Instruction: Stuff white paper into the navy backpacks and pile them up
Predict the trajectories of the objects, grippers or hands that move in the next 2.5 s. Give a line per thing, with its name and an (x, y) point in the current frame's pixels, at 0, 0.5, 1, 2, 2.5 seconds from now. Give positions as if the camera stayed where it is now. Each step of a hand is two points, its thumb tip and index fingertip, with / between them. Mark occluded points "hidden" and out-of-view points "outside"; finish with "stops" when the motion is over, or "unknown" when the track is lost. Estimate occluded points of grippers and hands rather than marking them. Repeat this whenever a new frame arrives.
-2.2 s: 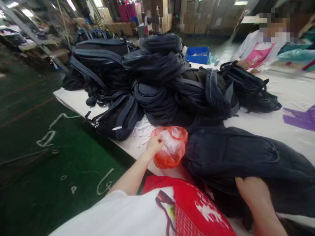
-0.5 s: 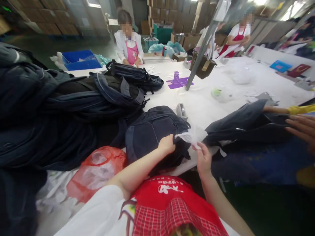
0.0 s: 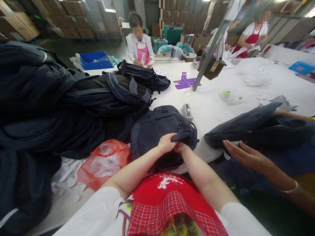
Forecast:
left hand: (177, 142)/(178, 136) (177, 148)/(178, 144) (182, 148)/(179, 143) (197, 133)/(195, 135) (168, 111)/(168, 99)

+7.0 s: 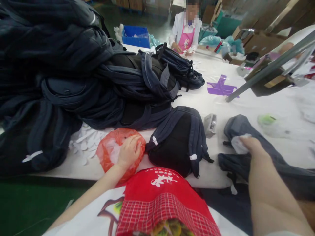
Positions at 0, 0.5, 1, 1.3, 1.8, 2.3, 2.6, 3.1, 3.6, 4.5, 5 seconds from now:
navy backpack: (178, 140) (178, 139) (177, 141) (174, 140) (169, 145) (173, 126) (165, 129) (167, 127) (176, 129) (175, 132) (180, 133)
white stuffing paper: hidden (201, 139) (196, 149) (174, 143) (209, 137) (258, 162) (206, 146) (180, 144) (174, 156) (181, 169) (180, 171)
left hand: (139, 143)/(141, 138) (151, 151)/(153, 144) (164, 149)/(166, 147) (171, 162)/(175, 164) unknown

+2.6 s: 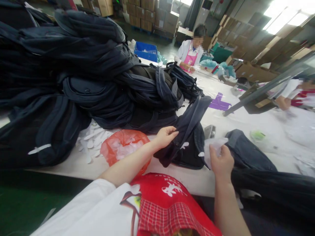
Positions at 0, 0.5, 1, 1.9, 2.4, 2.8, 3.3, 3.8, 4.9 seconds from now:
navy backpack: (183, 130) (185, 128) (192, 131) (191, 134) (194, 135) (197, 136) (196, 138) (197, 138) (198, 142)
white stuffing paper: (214, 149) (191, 146) (186, 156) (192, 169) (191, 171) (193, 175) (191, 173) (192, 176) (229, 142)
left hand: (180, 133)/(178, 135) (182, 134)/(179, 135) (189, 139)/(187, 140) (193, 150)/(193, 151) (192, 150)/(191, 151) (193, 151)/(192, 152) (193, 151)/(191, 152) (192, 153)/(192, 154) (193, 157)/(190, 160)
right hand: (209, 145)/(213, 145) (193, 140)/(191, 141) (187, 153)/(190, 153) (196, 166)/(195, 158) (194, 163)/(194, 161) (193, 168)/(192, 162) (194, 168)/(192, 159) (198, 168)/(193, 165) (239, 137)/(238, 138)

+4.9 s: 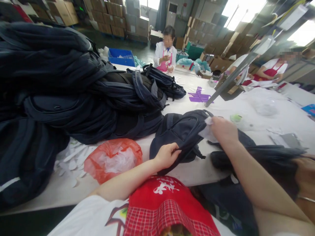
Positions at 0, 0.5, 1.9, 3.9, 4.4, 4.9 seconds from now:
navy backpack: (180, 136) (177, 130) (168, 130) (169, 140) stops
white stuffing paper: (208, 130) (182, 138) (170, 144) hidden hidden hidden
left hand: (179, 151)/(177, 154) (170, 141)/(170, 145) (163, 132)/(163, 128) (173, 146)/(176, 138) (169, 138)/(171, 131) (165, 136)/(166, 129)
right hand: (215, 124)/(214, 125) (184, 145)/(180, 145) (176, 147)/(175, 148) unknown

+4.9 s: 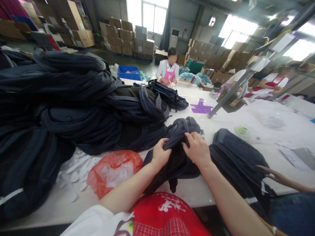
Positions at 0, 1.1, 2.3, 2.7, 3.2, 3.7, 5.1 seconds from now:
navy backpack: (171, 152) (143, 179) (179, 147) (266, 146) (256, 128) (268, 119) (230, 126)
navy backpack: hidden (188, 148) (188, 148) (188, 148) (188, 148) (188, 148) (179, 150)
left hand: (169, 149)/(169, 142) (168, 123)/(167, 132) (157, 118)/(160, 120) (209, 146)/(206, 148) (162, 149)/(158, 153) (142, 157)/(140, 163) (167, 182)/(168, 174)
right hand: (185, 141)/(186, 134) (158, 135)/(157, 136) (160, 167)/(172, 146) (202, 156)/(201, 152) (281, 133)/(282, 135) (245, 122)/(250, 120) (169, 148)/(172, 148)

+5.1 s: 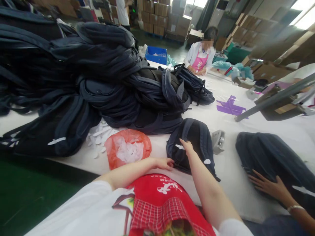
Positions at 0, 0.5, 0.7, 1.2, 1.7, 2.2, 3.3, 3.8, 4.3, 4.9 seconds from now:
navy backpack: (191, 146) (189, 148) (196, 145) (176, 139) (176, 140) (167, 146) (137, 146) (134, 144) (140, 145) (149, 147)
white stuffing paper: hidden hidden hidden hidden hidden hidden hidden (117, 148) (118, 145) (90, 122)
left hand: (171, 171)/(174, 164) (175, 156)/(166, 148) (188, 162)/(189, 155) (175, 145)/(179, 142) (176, 146)/(177, 145) (176, 142)/(177, 142) (126, 144)/(129, 145) (115, 151)/(113, 155) (113, 146)/(113, 148) (69, 129)/(88, 130)
right hand: (181, 140)/(183, 141) (193, 133)/(194, 132) (211, 134)/(211, 128) (206, 150)/(211, 141) (180, 151)/(179, 151) (189, 134)/(189, 134) (150, 163)/(154, 166) (143, 165)/(146, 170) (145, 164)/(148, 169) (147, 164)/(147, 167)

